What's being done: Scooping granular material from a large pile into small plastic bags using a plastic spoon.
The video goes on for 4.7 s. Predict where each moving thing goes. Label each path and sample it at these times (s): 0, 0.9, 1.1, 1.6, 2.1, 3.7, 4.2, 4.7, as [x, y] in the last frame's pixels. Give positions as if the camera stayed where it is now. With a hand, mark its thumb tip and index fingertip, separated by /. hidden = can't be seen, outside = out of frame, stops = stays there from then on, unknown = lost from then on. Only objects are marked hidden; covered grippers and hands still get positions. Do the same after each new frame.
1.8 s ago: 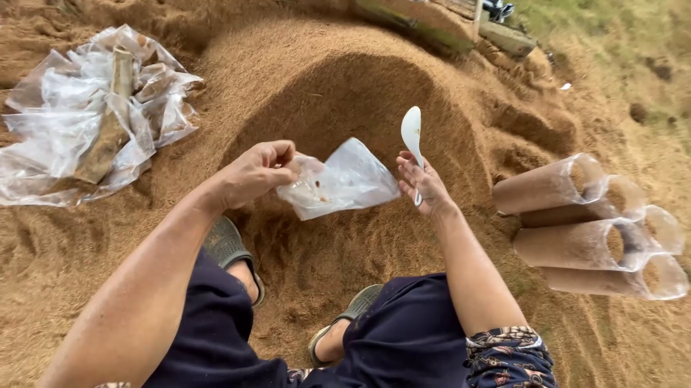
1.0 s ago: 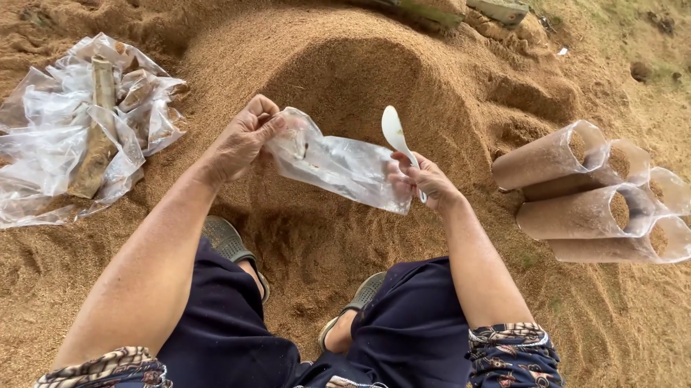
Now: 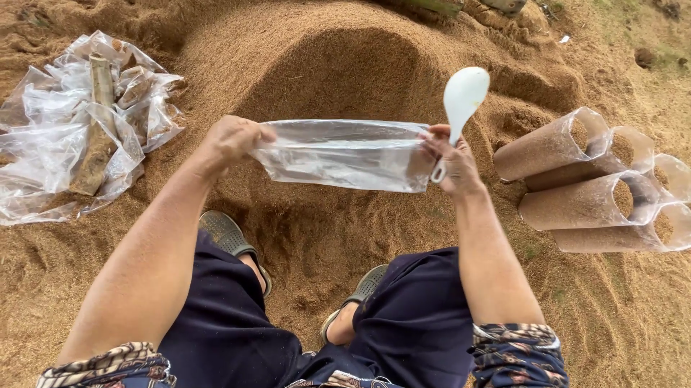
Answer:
white plastic spoon: [460, 113] [435, 123] [428, 127] [454, 117] [442, 121] [401, 180] [379, 159] [320, 167]
small clear plastic bag: [343, 155] [342, 147] [340, 157] [331, 141] [335, 150] [302, 144] [322, 149] [347, 179]
left hand: [254, 141]/[275, 137] [279, 123]/[261, 108] [273, 142]/[257, 136] [254, 139]/[254, 141] [262, 107]/[258, 96] [222, 112]/[229, 113] [226, 126]/[243, 112] [245, 153]/[264, 104]
right hand: [434, 132]/[435, 130] [428, 145]/[423, 146] [420, 147]/[415, 150] [438, 132]/[426, 127] [428, 146]/[425, 140] [412, 181]/[418, 195] [399, 174]/[391, 174] [400, 196]/[349, 170]

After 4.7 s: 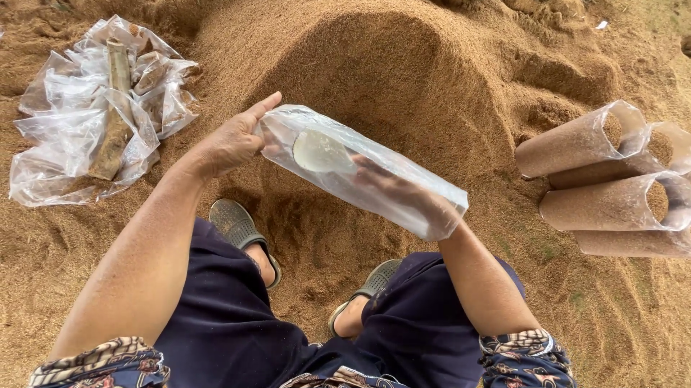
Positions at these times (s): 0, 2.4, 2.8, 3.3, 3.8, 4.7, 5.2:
white plastic spoon: [335, 158] [323, 178] [322, 193] [338, 169] [362, 205] [362, 201] [408, 176]
small clear plastic bag: [362, 172] [386, 198] [380, 214] [364, 186] [368, 203] [344, 200] [321, 187]
left hand: [258, 143]/[278, 93] [292, 95]/[302, 117] [292, 152]/[299, 149] [284, 121]/[298, 106] [330, 151]/[321, 149] [320, 188]/[329, 189] [304, 174]/[314, 172]
right hand: [416, 191]/[364, 163] [343, 193]/[333, 167] [343, 196]/[334, 182] [373, 188]/[363, 172] [382, 205]/[379, 204] [381, 200]/[378, 203] [436, 190]/[422, 176]

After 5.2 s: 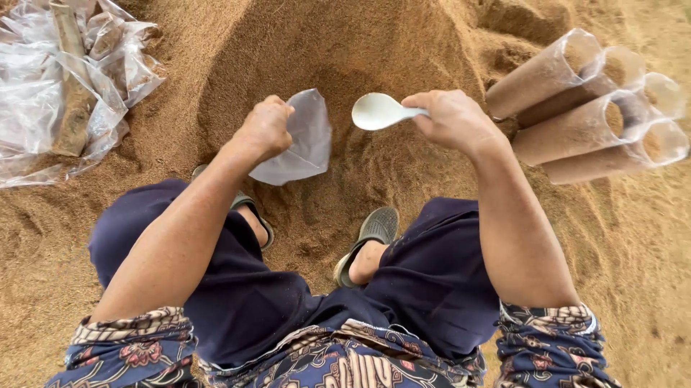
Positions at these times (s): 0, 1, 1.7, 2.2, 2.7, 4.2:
white plastic spoon: [389, 111] [309, 88] [296, 100] [303, 99] stops
small clear plastic bag: [299, 142] [258, 164] [282, 138] [289, 139] [290, 134] [290, 126]
left hand: [280, 129]/[290, 127] [258, 130]/[263, 110] [275, 124]/[262, 102] [274, 150]/[266, 120] [271, 148]/[258, 125] [282, 140]/[259, 115]
right hand: [418, 120]/[402, 109] [328, 100]/[326, 103] [314, 123]/[314, 118] [319, 125]/[321, 119] [317, 111]/[321, 111] [327, 101]/[324, 93]

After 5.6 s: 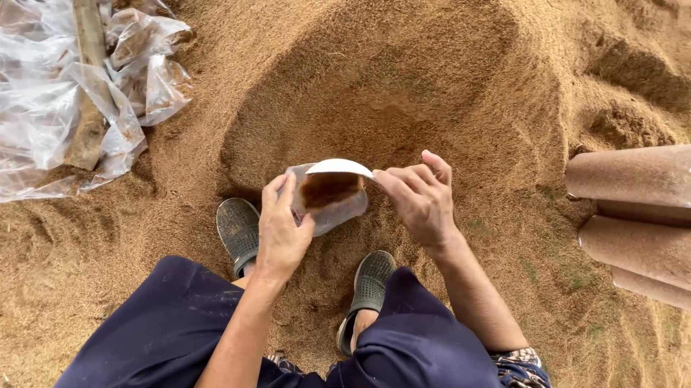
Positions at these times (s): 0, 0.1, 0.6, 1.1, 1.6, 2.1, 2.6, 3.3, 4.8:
white plastic spoon: [348, 167] [357, 162] [404, 204] [426, 140] [356, 173] [507, 232] [475, 151] [364, 166] [368, 175]
left hand: [308, 215]/[292, 171] [307, 215]/[291, 172] [307, 217]/[292, 171] [310, 217]/[295, 173] [309, 216]/[293, 174] [310, 219]/[296, 175] [312, 218]/[299, 175] stops
right hand: [381, 180]/[377, 171] [387, 180]/[385, 169] [423, 215]/[420, 208] [443, 159]/[445, 149] [394, 185]/[386, 179] [491, 233]/[513, 233] [463, 167]/[484, 154] [400, 191]/[388, 175] [392, 202]/[388, 167]

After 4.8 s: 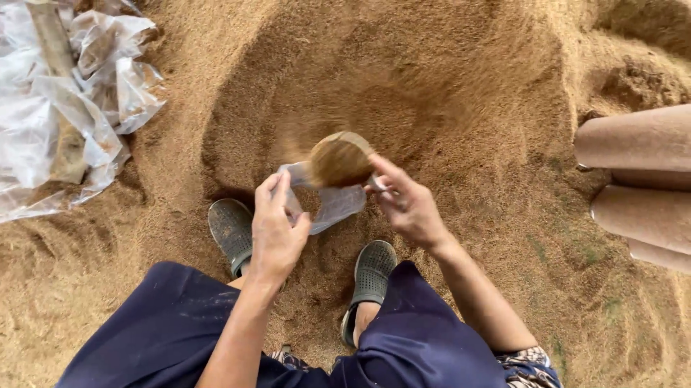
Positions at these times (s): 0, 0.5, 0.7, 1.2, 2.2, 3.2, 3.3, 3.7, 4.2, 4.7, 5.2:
white plastic spoon: [354, 165] [517, 190] [513, 181] [461, 118] [566, 161] [500, 110] [480, 109] [372, 167] [490, 156] [471, 158] [423, 140]
left hand: [306, 214]/[286, 169] [306, 216]/[286, 172] [305, 215]/[286, 171] [303, 214]/[286, 169] [303, 221]/[284, 177] [303, 221]/[286, 177] [301, 222]/[286, 176] [297, 224]/[283, 179] [295, 224]/[280, 178] [298, 226]/[281, 180] [302, 220]/[287, 176]
right hand: [383, 191]/[374, 155] [494, 189]/[525, 189] [496, 185]/[522, 185] [451, 144]/[475, 119] [543, 184]/[565, 170] [483, 125]/[497, 112] [465, 132]/[475, 115] [384, 211]/[380, 170] [465, 178]/[482, 162] [464, 161]/[475, 150] [421, 179]/[425, 146]

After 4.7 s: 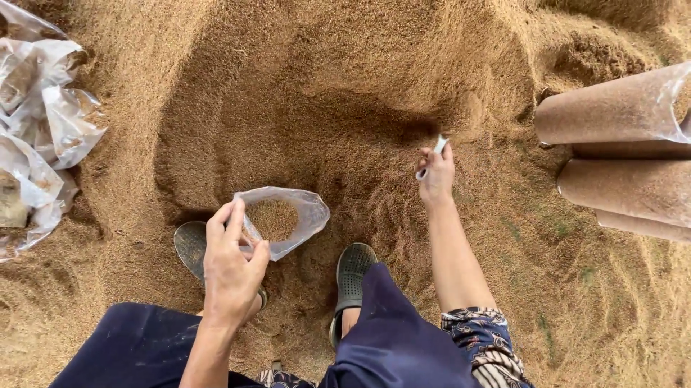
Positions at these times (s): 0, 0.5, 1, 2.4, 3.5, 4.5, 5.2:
white plastic spoon: [441, 143] [384, 134] [352, 151] [302, 185] [370, 111] [287, 257] [253, 143]
small clear plastic bag: [282, 220] [286, 213] [274, 219] [272, 227] [271, 225] [268, 227] [253, 241]
left hand: [263, 243]/[238, 198] [266, 237]/[243, 193] [256, 246]/[229, 201] [252, 249]/[227, 203] [241, 254]/[227, 207] [250, 259]/[228, 218] [253, 286]/[241, 245]
right hand: [433, 148]/[444, 134] [387, 176]/[388, 140] [371, 180]/[363, 158] [342, 211]/[322, 180] [391, 133]/[387, 116] [310, 246]/[320, 241] [279, 131]/[280, 135]

